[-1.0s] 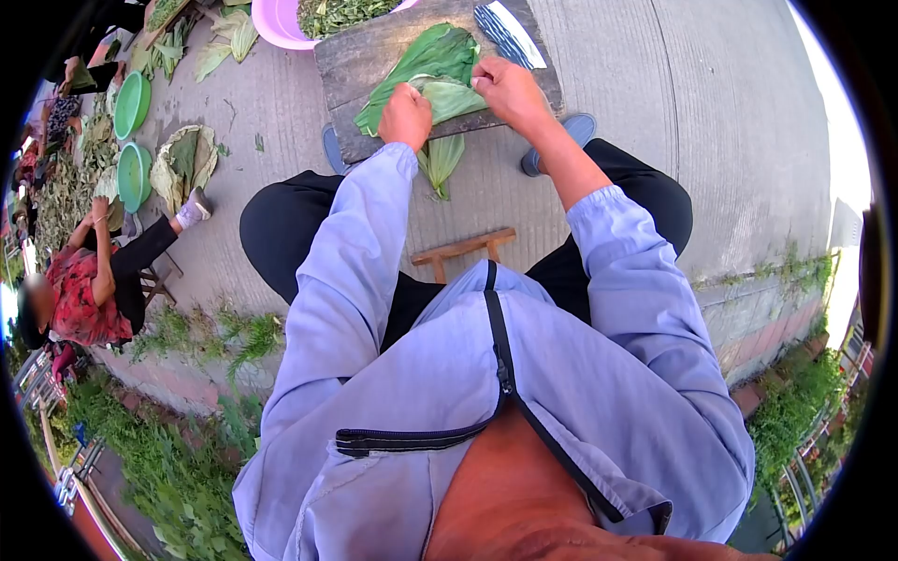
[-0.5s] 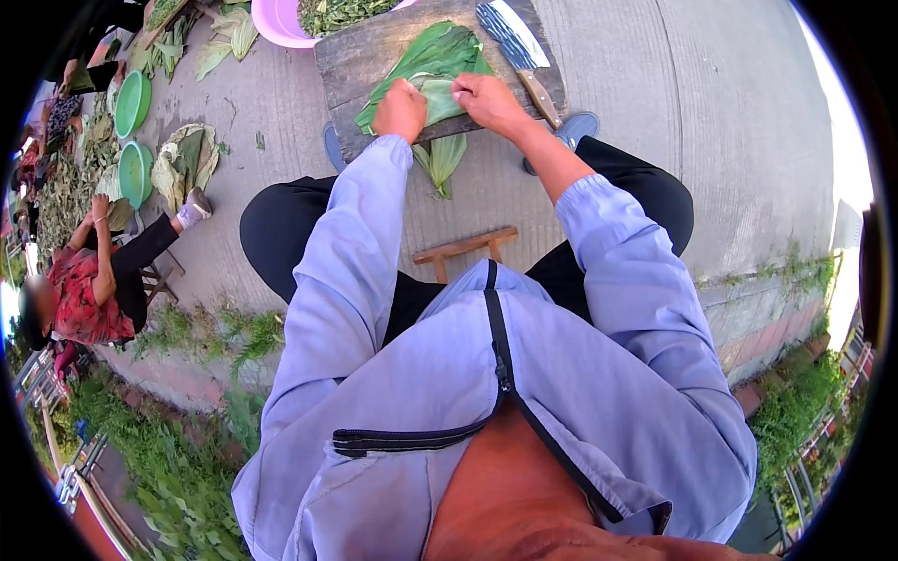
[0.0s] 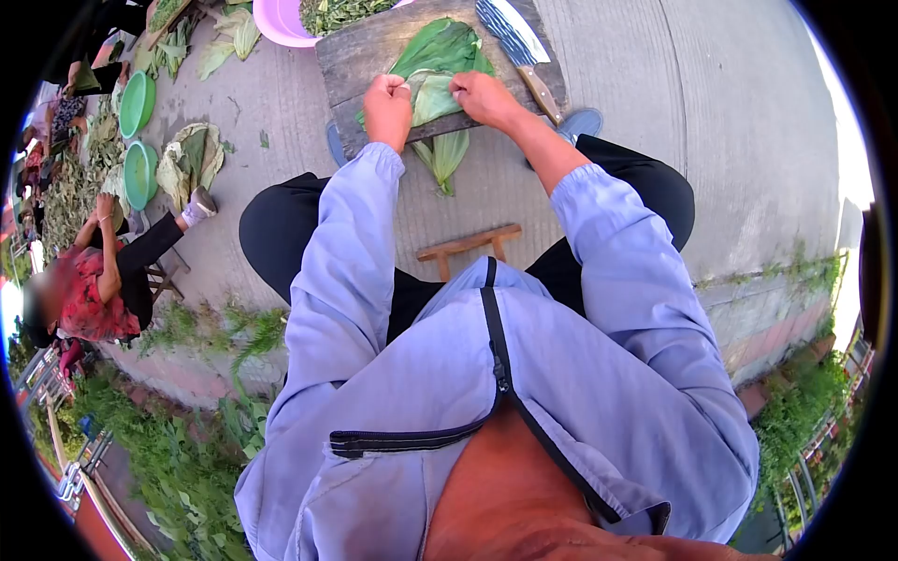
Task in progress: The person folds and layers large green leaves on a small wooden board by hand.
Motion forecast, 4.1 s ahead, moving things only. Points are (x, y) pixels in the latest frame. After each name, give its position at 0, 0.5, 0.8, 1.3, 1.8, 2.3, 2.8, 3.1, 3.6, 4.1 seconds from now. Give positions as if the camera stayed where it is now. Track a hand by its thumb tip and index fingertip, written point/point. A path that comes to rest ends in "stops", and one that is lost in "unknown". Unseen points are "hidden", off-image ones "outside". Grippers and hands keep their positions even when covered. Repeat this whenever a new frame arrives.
stack of large green leaves: (435, 72) (423, 76) (430, 74) (430, 74) (434, 68) (439, 70) (444, 72) (442, 72) (443, 82) (433, 90)
left hand: (407, 86)/(405, 83) (447, 146)/(442, 113) (410, 138)/(402, 112) (400, 138)/(394, 129) (397, 89)/(384, 79) (414, 61)/(403, 56) (426, 74)/(423, 55) (420, 72)/(419, 56) (438, 99)/(445, 86) (441, 105)/(434, 78)
right hand: (457, 92)/(452, 90) (457, 94)/(455, 92) (459, 93)/(456, 89) (461, 95)/(456, 89) (458, 98)/(457, 86) (458, 96)/(457, 86) (453, 95)/(456, 84) (449, 92)/(454, 80) (456, 87)/(455, 76) (464, 81)/(458, 73)

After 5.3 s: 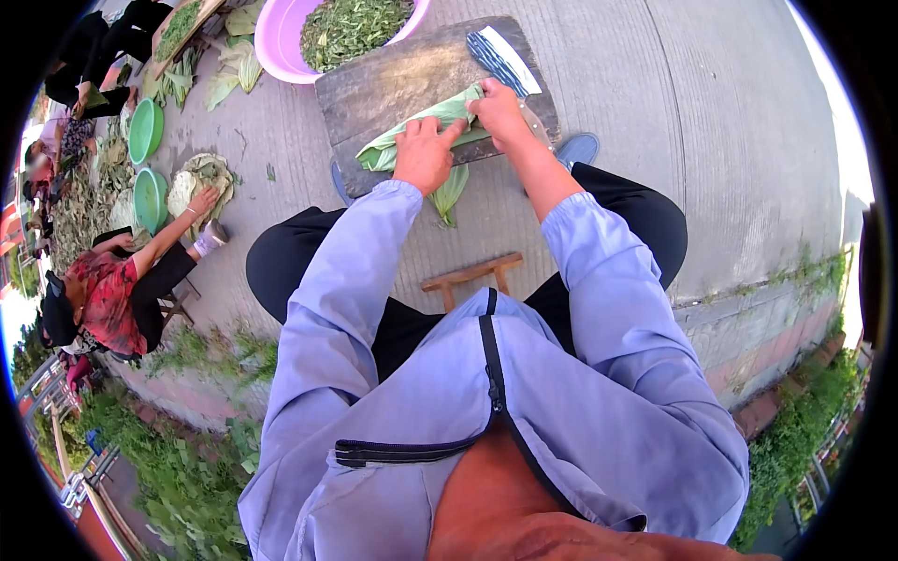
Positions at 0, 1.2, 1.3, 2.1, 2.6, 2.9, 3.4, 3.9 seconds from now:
left hand: (444, 157)/(461, 123) (412, 139)/(413, 123) (411, 139)/(413, 124) unknown
right hand: (466, 97)/(468, 88) (473, 117)/(461, 113) (473, 122)/(463, 119) (489, 148)/(480, 133) (613, 145)/(617, 125) (652, 153)/(657, 147) (645, 153)/(650, 154) (635, 153)/(642, 154)

